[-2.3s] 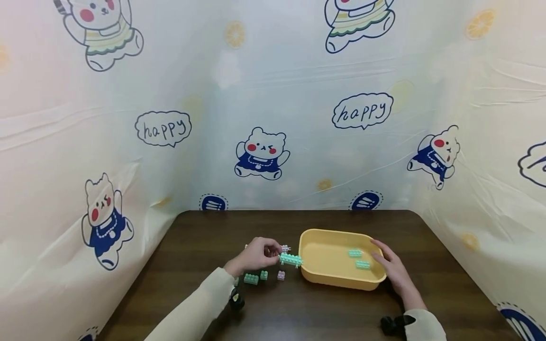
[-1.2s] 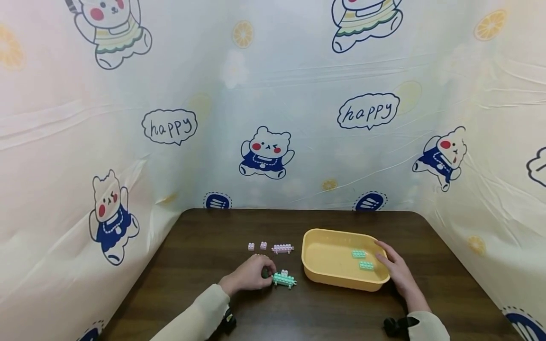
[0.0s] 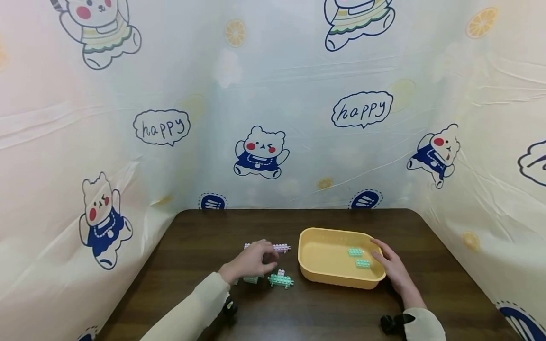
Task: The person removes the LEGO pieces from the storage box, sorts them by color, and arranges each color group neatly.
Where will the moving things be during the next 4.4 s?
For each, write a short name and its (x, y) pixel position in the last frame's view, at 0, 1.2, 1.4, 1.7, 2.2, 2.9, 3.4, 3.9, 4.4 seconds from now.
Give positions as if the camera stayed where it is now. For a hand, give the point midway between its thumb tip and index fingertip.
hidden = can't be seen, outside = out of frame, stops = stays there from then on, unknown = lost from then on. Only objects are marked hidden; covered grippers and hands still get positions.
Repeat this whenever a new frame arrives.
mint green rectangular LEGO brick: (355, 252) (355, 252) (355, 252) (358, 250) (356, 250) (355, 252) (336, 241) (283, 237) (246, 263)
left hand: (270, 263) (351, 253) (352, 254) (352, 252) (346, 253) (344, 253) (325, 242) (273, 240) (236, 265)

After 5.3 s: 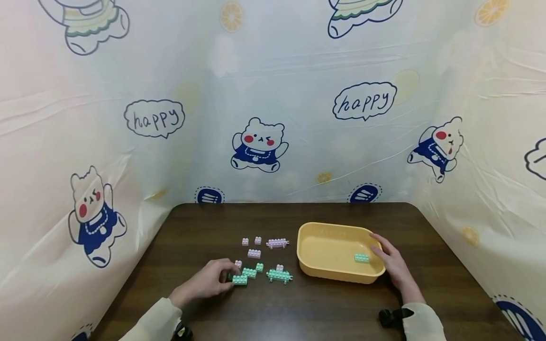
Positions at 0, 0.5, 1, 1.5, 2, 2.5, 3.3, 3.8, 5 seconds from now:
left hand: (229, 281) (230, 284) (230, 287) (229, 287) (233, 277) (285, 239) (352, 248) (362, 257) (349, 256)

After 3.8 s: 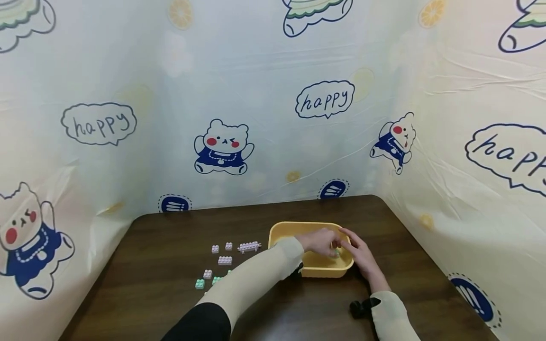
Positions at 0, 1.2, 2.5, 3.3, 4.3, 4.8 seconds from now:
mint green rectangular LEGO brick: (334, 253) (330, 251) (255, 264) (243, 285) (242, 291) (240, 293)
left hand: (331, 253) (319, 253) (245, 267) (233, 287) (233, 295) (241, 279)

